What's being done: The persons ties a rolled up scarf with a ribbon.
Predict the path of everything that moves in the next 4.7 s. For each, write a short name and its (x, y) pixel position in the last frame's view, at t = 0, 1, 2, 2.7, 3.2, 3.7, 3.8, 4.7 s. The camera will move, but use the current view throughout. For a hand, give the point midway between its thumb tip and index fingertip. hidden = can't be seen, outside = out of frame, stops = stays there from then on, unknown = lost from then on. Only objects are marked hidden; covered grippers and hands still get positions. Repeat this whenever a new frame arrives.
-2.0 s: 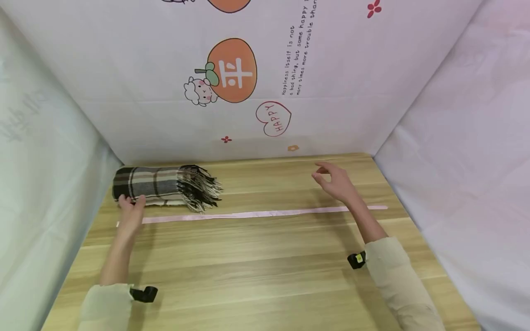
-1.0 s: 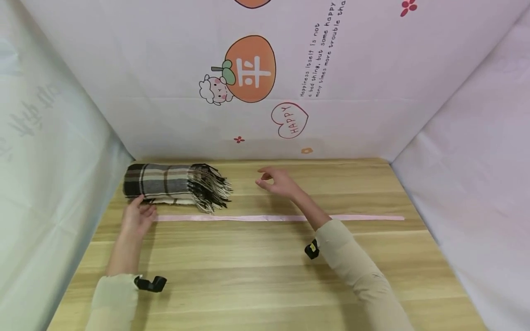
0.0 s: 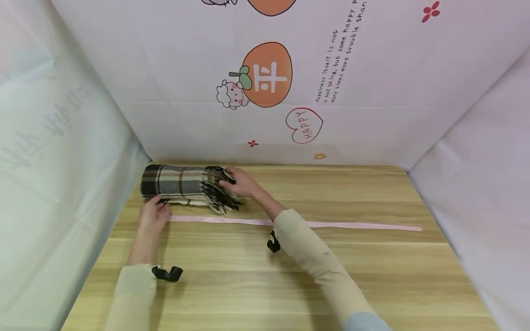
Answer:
rolled plaid scarf with fringe: (188, 186) (187, 185) (188, 183) (186, 175) (193, 175) (197, 176) (198, 175) (211, 189)
left hand: (162, 198) (166, 194) (178, 176) (174, 172) (179, 169) (182, 169) (183, 168) (196, 169)
right hand: (228, 175) (213, 178) (218, 179) (216, 161) (220, 163) (226, 166) (227, 167) (232, 187)

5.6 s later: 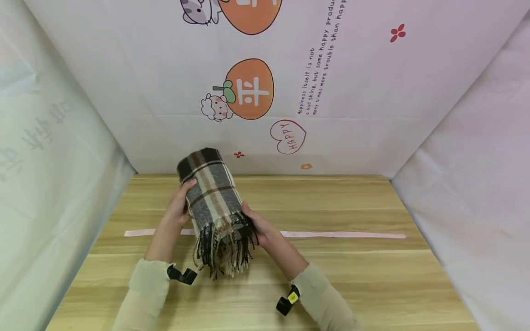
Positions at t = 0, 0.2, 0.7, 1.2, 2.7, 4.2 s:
rolled plaid scarf with fringe: (214, 205) (223, 207) (240, 213) (253, 219) (273, 234) (271, 236)
pink ribbon: (286, 234) (286, 234) (286, 234) (286, 234) (286, 234) (249, 237)
left hand: (202, 180) (211, 183) (232, 187) (245, 193) (269, 206) (248, 233)
right hand: (242, 209) (252, 211) (270, 227) (281, 232) (294, 247) (299, 233)

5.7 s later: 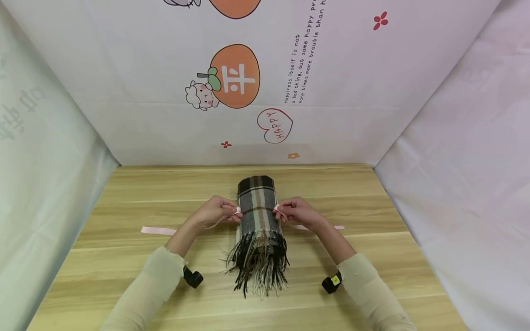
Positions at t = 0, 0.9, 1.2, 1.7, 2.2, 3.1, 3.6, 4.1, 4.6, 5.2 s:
pink ribbon: (238, 211) (235, 216) (240, 210) (250, 203) (265, 203) (262, 202) (260, 204) (260, 204) (259, 207) (255, 204)
left hand: (244, 210) (243, 216) (250, 208) (258, 202) (263, 199) (267, 203) (267, 202) (269, 202) (265, 199) (260, 194)
right hand: (281, 210) (277, 210) (274, 210) (270, 205) (268, 201) stops

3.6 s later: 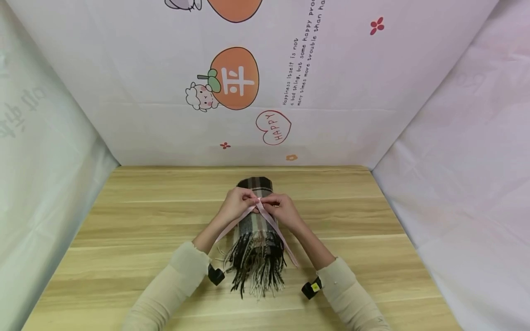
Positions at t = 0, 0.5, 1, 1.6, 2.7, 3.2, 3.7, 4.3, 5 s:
left hand: (265, 202) (267, 203) (263, 199) (258, 194) (254, 195) (253, 192) (250, 191) (235, 193) (224, 194)
right hand: (265, 203) (262, 201) (262, 201) (262, 201) (268, 195) (268, 190) (275, 188) (307, 189) (309, 191)

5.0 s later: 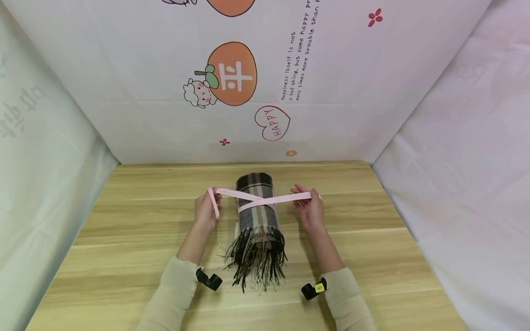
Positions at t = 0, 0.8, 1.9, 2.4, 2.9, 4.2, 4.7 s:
left hand: (223, 191) (232, 191) (248, 189) (234, 199) (234, 199) (252, 193) (255, 195)
right hand: (309, 186) (292, 191) (275, 186) (292, 200) (294, 199) (282, 189) (275, 189)

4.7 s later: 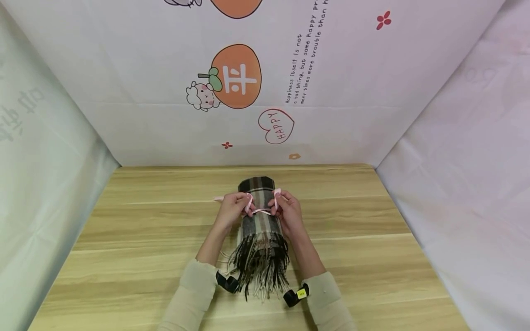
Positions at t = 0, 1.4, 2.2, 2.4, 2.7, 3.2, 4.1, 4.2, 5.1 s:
pink ribbon: (262, 211) (260, 196) (259, 196) (260, 197) (261, 197) (262, 199) (265, 194) (265, 194) (260, 195)
right hand: (279, 193) (268, 190) (265, 192) (266, 191) (265, 195) (272, 199) (285, 195) (283, 196) (269, 201)

